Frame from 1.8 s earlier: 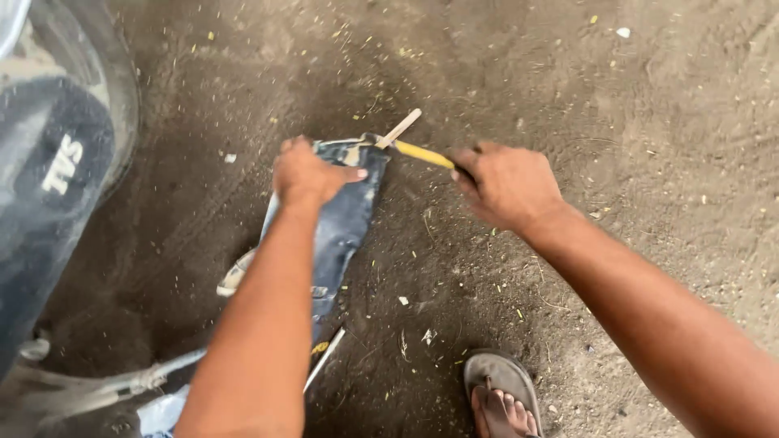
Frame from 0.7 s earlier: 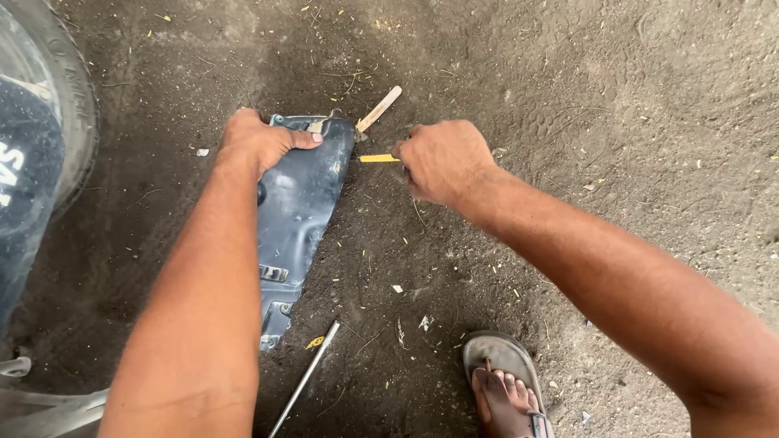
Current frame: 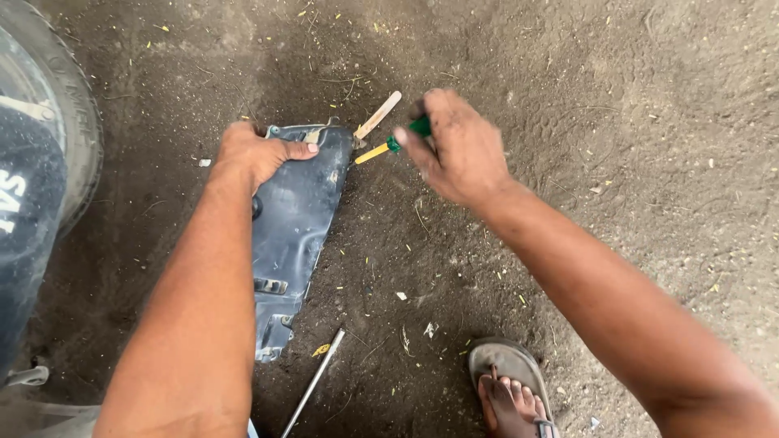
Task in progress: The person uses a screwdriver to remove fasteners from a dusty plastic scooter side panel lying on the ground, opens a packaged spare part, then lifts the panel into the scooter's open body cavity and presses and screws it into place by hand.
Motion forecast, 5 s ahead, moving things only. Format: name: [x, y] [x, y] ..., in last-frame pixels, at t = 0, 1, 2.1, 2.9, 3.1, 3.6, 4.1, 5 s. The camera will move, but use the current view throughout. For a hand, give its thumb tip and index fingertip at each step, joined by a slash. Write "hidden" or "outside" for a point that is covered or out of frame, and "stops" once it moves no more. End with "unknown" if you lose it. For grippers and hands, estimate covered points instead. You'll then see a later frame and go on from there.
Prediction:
dusty black plastic housing panel: [290, 229] [287, 215] [289, 210] [290, 208] [292, 209] [296, 218] [301, 209] [311, 200]
green-handled screwdriver with yellow shaft: [392, 144] [388, 116] [383, 116] [382, 108] [383, 110] [393, 133] [390, 145] [379, 146]
right hand: [402, 133]/[424, 119] [397, 125]/[411, 96] [384, 122]/[405, 88] [388, 124]/[404, 80] [389, 120]/[392, 95] [407, 137]/[422, 115] [420, 144]/[413, 133] [421, 140]/[402, 127]

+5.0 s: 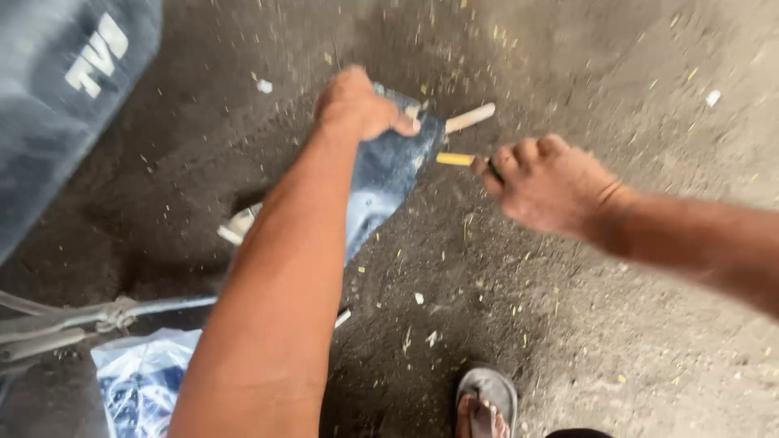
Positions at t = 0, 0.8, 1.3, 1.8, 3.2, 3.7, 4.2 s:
dusty black plastic housing panel: [375, 183] [361, 192] [367, 181] [372, 170] hidden [403, 172] [391, 174]
green-handled screwdriver with yellow shaft: [472, 162] [485, 172] [444, 227] [444, 230] [451, 249] [448, 246] [438, 246]
left hand: [411, 128]/[365, 96] [418, 131]/[385, 94] unknown
right hand: [519, 175]/[504, 154] [546, 179]/[523, 150] [490, 248]/[468, 228] [477, 254]/[465, 232] [468, 256]/[470, 251] [466, 259]/[467, 246] [458, 270]/[460, 241]

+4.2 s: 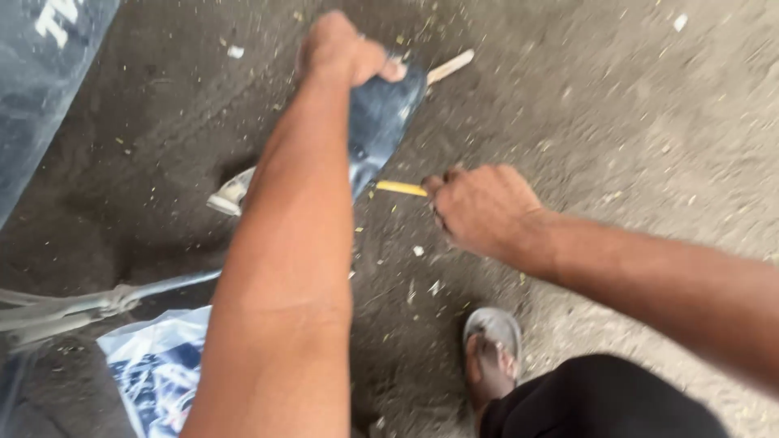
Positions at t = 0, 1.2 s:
dusty black plastic housing panel: [371, 136] [346, 184]
green-handled screwdriver with yellow shaft: [424, 191] [367, 319]
blue and white plastic parts bag: [156, 380] outside
left hand: [397, 71]/[347, 45] [377, 425]/[335, 409]
right hand: [444, 210]/[443, 185] [391, 324]/[384, 308]

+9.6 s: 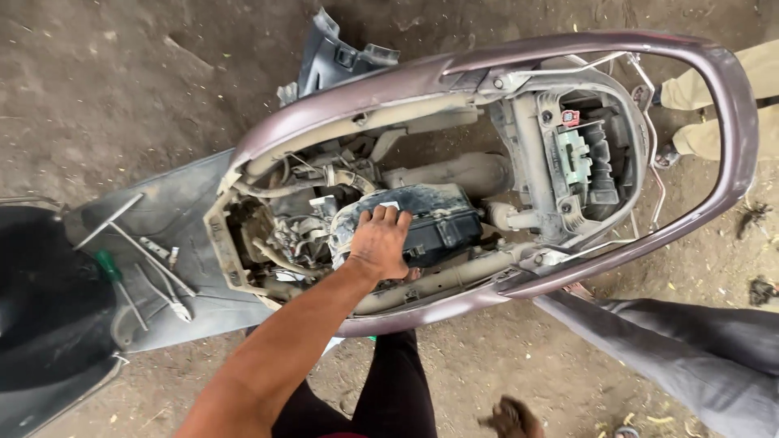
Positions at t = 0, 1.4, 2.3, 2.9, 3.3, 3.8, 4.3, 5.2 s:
dusty black plastic housing panel: [414, 226] [402, 245] [341, 266] [369, 255] [396, 246] [386, 251] [381, 247] [374, 254]
dirty brown rag: [511, 420] [504, 414] [305, 336] [164, 282] stops
left hand: [410, 275]/[400, 220] [400, 269]/[407, 237] [235, 287]/[258, 287] [305, 258]/[299, 257] [366, 253]/[345, 250] [361, 272]/[343, 276] [343, 263]/[335, 259] [318, 282]/[323, 263]
right hand: [499, 406]/[508, 399] [702, 352]/[667, 367] [329, 363]/[325, 341] [411, 261]/[428, 228] [389, 215]/[413, 192] [380, 226]/[392, 208] [373, 227]/[389, 213] [404, 276]/[401, 248]

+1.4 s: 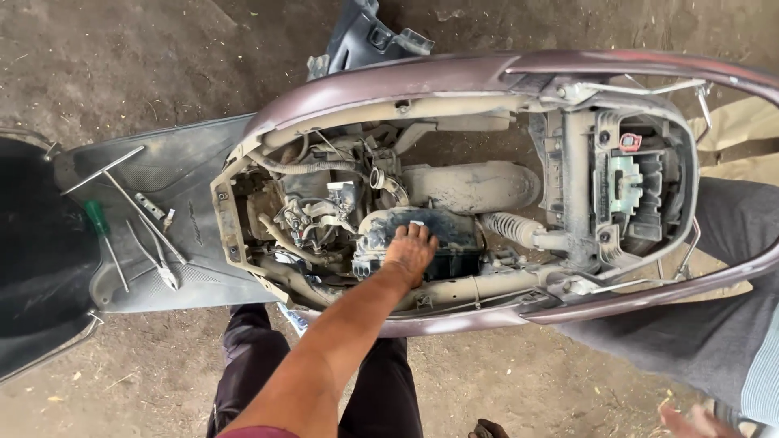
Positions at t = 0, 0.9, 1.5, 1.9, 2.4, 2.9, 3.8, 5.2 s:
dusty black plastic housing panel: [420, 246] [367, 262] [386, 251] [412, 246] [400, 249] [396, 245] [387, 251] [405, 252]
dirty brown rag: [487, 430] [297, 323] [157, 244] stops
left hand: [414, 271]/[426, 238] [241, 264]/[265, 268] [317, 244]/[310, 242] [382, 248]/[357, 242] [371, 267]/[350, 267] [354, 255]/[344, 249] [324, 271]/[332, 251] [333, 283]/[356, 263]
right hand: [700, 399]/[661, 408] [344, 368]/[335, 339] [430, 266]/[452, 233] [408, 211]/[434, 191] [395, 222]/[410, 204] [389, 221]/[406, 210] [413, 278]/[414, 248] [426, 233]/[449, 222]

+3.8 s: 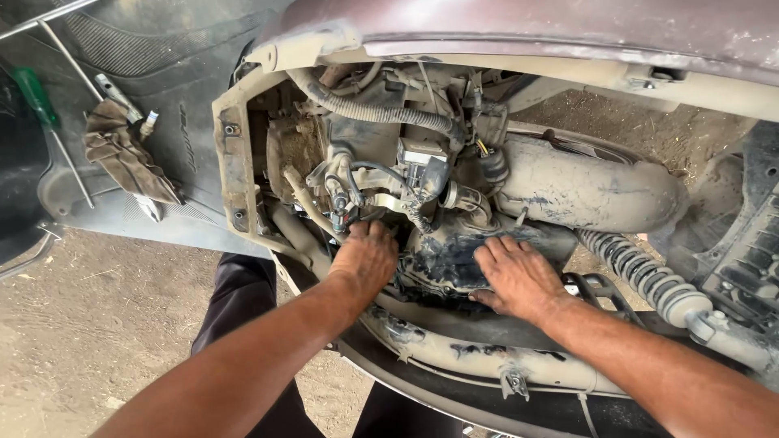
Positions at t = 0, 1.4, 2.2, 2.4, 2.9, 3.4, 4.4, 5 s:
dusty black plastic housing panel: [460, 265] [479, 266] [484, 263] [478, 259] [486, 266] stops
left hand: [363, 270]/[379, 240] [369, 280]/[405, 257] [428, 266]/[412, 251] [426, 265]/[413, 250] [383, 264]/[413, 256] [392, 304]/[387, 293] [362, 302]/[376, 285] [371, 300]/[376, 290]
right hand: [478, 299]/[490, 259] [513, 242]/[544, 227] [534, 235]/[565, 228] [495, 241]/[536, 213] [512, 225]/[520, 207] [510, 217]/[523, 201] stops

